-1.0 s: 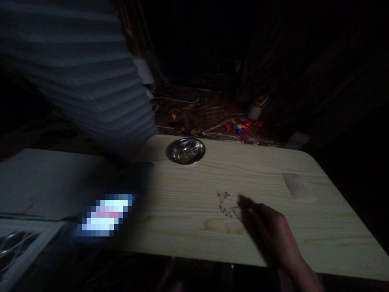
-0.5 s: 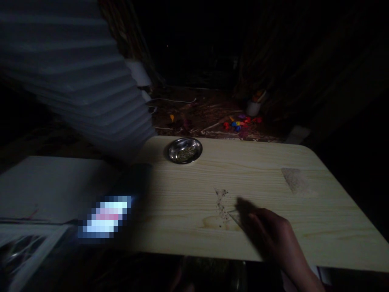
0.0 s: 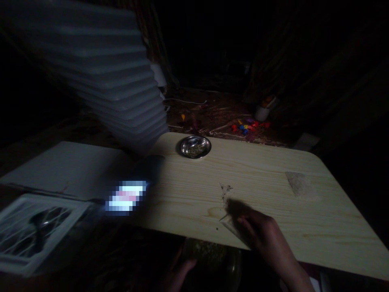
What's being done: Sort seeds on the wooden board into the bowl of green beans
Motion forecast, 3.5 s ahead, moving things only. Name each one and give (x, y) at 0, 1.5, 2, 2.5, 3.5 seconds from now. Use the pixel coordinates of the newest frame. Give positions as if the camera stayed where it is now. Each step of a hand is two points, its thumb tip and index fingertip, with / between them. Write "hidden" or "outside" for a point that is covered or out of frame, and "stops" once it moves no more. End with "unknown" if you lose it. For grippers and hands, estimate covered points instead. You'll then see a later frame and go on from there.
thin wooden toothpick: (226, 216) (236, 209) (235, 212) (213, 220) (232, 205)
right hand: (242, 221)/(238, 224) (250, 213)/(246, 215) (250, 218)/(247, 221) (227, 223)/(223, 225) (246, 212)/(243, 214)

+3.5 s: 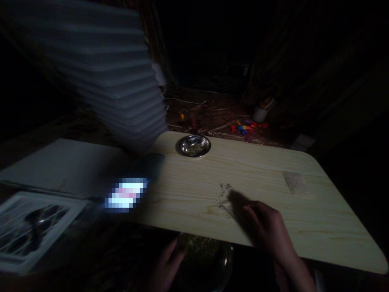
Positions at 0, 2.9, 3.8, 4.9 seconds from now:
thin wooden toothpick: (231, 203) (210, 210) (219, 205) (217, 207)
left hand: (180, 250)/(178, 239) (173, 248)/(172, 238) stops
right hand: (245, 209)/(242, 212) (223, 215)/(219, 216) (233, 210)/(230, 213) (230, 214)/(226, 216)

